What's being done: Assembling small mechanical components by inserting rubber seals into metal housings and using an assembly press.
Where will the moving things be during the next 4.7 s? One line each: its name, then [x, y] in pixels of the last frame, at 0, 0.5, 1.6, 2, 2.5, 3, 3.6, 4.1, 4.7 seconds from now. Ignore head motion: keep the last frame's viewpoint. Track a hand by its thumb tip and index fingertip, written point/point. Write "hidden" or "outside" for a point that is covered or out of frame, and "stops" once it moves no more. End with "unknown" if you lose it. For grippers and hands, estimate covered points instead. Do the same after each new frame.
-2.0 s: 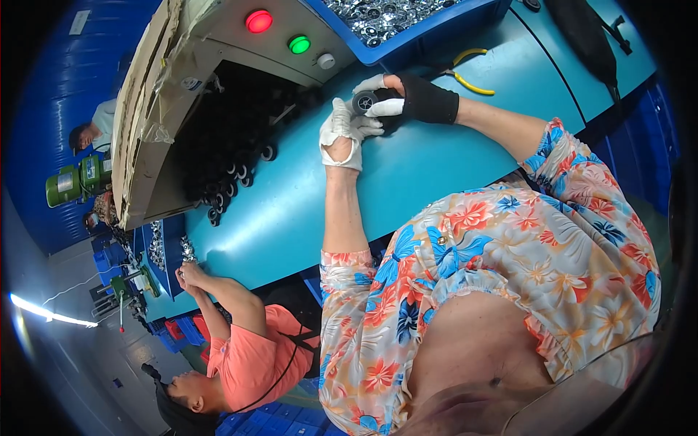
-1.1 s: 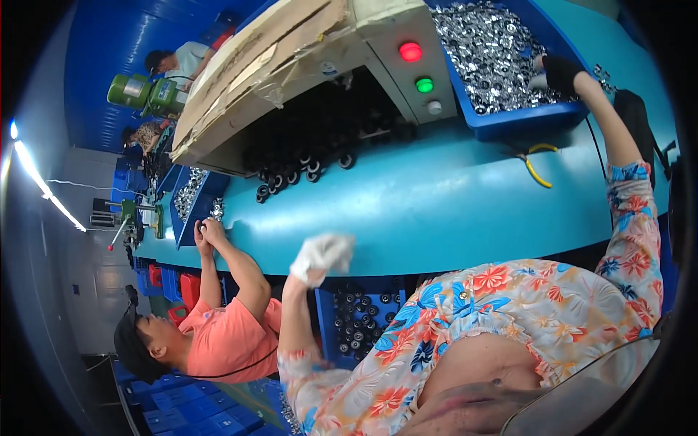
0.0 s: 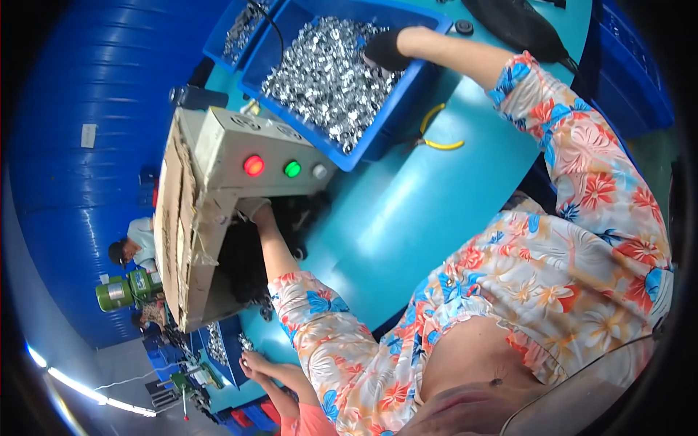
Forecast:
black caster wheel: hidden [346, 218] [366, 188] [366, 189] [372, 189] [373, 190] [356, 195] [350, 197] [359, 194]
shiny metal hub insert: hidden hidden [377, 181] [378, 179] [378, 188] [380, 199] [383, 214] [374, 210] [366, 192]
left hand: [248, 173]/[237, 168] [330, 205]/[328, 197] [368, 197]/[346, 180] [369, 197]/[346, 182] [379, 196]/[367, 183] [378, 192]/[369, 183] [346, 197]/[347, 187] [340, 200]/[341, 190] [341, 201]/[352, 186]
right hand: [391, 75]/[385, 65] [363, 115]/[347, 111] [384, 181]/[371, 173] [384, 177]/[373, 171] [386, 185]/[378, 180] [385, 194]/[370, 180] [384, 207]/[371, 189] [380, 212]/[373, 202] [370, 198]/[359, 184]

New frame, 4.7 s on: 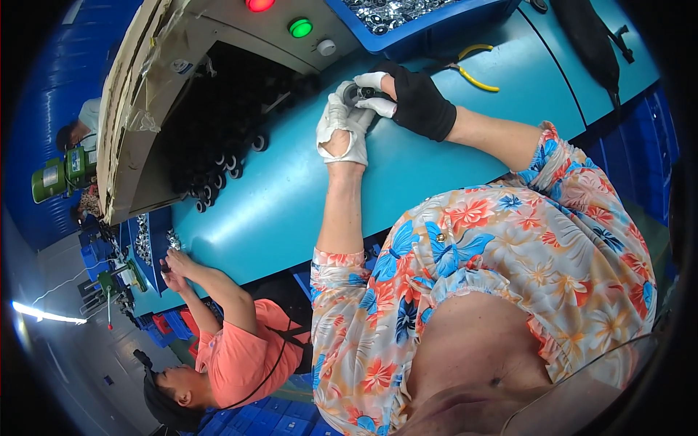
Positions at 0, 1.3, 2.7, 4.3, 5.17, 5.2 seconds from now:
shiny metal hub insert: [366, 94] hidden [359, 98] hidden [346, 100] [346, 100]
left hand: [330, 97]/[347, 86] [376, 104]/[367, 100] [341, 95]/[345, 86] [358, 98]/[350, 90] [336, 104]/[353, 100] [338, 105]/[353, 101]
right hand: [368, 103]/[362, 83] [376, 126]/[376, 99] [361, 92]/[357, 95] [369, 113]/[354, 91] [361, 112]/[342, 89] [360, 111]/[341, 89]

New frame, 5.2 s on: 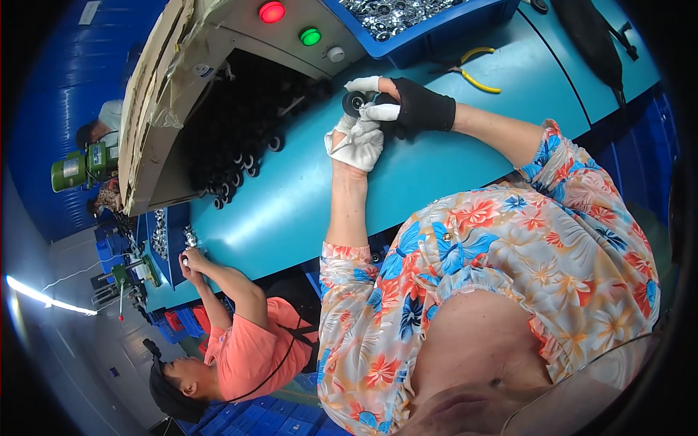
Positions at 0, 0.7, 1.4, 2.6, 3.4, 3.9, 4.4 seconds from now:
black caster wheel: [356, 102] [343, 171] hidden hidden hidden hidden hidden
black caster wheel: hidden hidden hidden hidden [364, 99] [380, 104] [379, 102]
left hand: [350, 108]/[364, 104] [333, 162]/[351, 156] [249, 89]/[243, 79] unknown
right hand: [370, 113]/[353, 92] [380, 79]/[360, 56] [426, 6]/outside outside [395, 96]/[381, 74] [399, 109]/[395, 88] [398, 106]/[396, 86]

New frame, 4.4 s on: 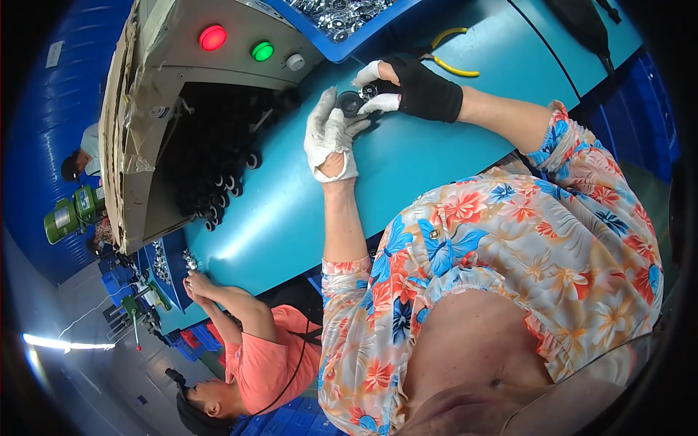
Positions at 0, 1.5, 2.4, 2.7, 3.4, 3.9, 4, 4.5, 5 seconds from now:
black caster wheel: [350, 105] [356, 114] [356, 118] [354, 121] [346, 110] [345, 107] [345, 106] [343, 103] [350, 101]
shiny metal hub insert: [369, 92] hidden hidden hidden hidden hidden hidden hidden [350, 103]
left hand: [336, 112]/[327, 93] [357, 115]/[330, 92] [351, 117]/[344, 114] [357, 120]/[349, 113] [343, 115]/[338, 103] [353, 120]/[330, 101] [354, 122]/[331, 100] [334, 111]/[327, 94] [341, 111]/[333, 95]
right hand: [370, 107]/[365, 86] [369, 126]/[353, 105] [360, 136]/[362, 112] [362, 135]/[361, 114] [355, 128]/[346, 103] [351, 128]/[347, 110] [350, 127]/[347, 110] [346, 127]/[343, 107] [351, 121]/[350, 103]

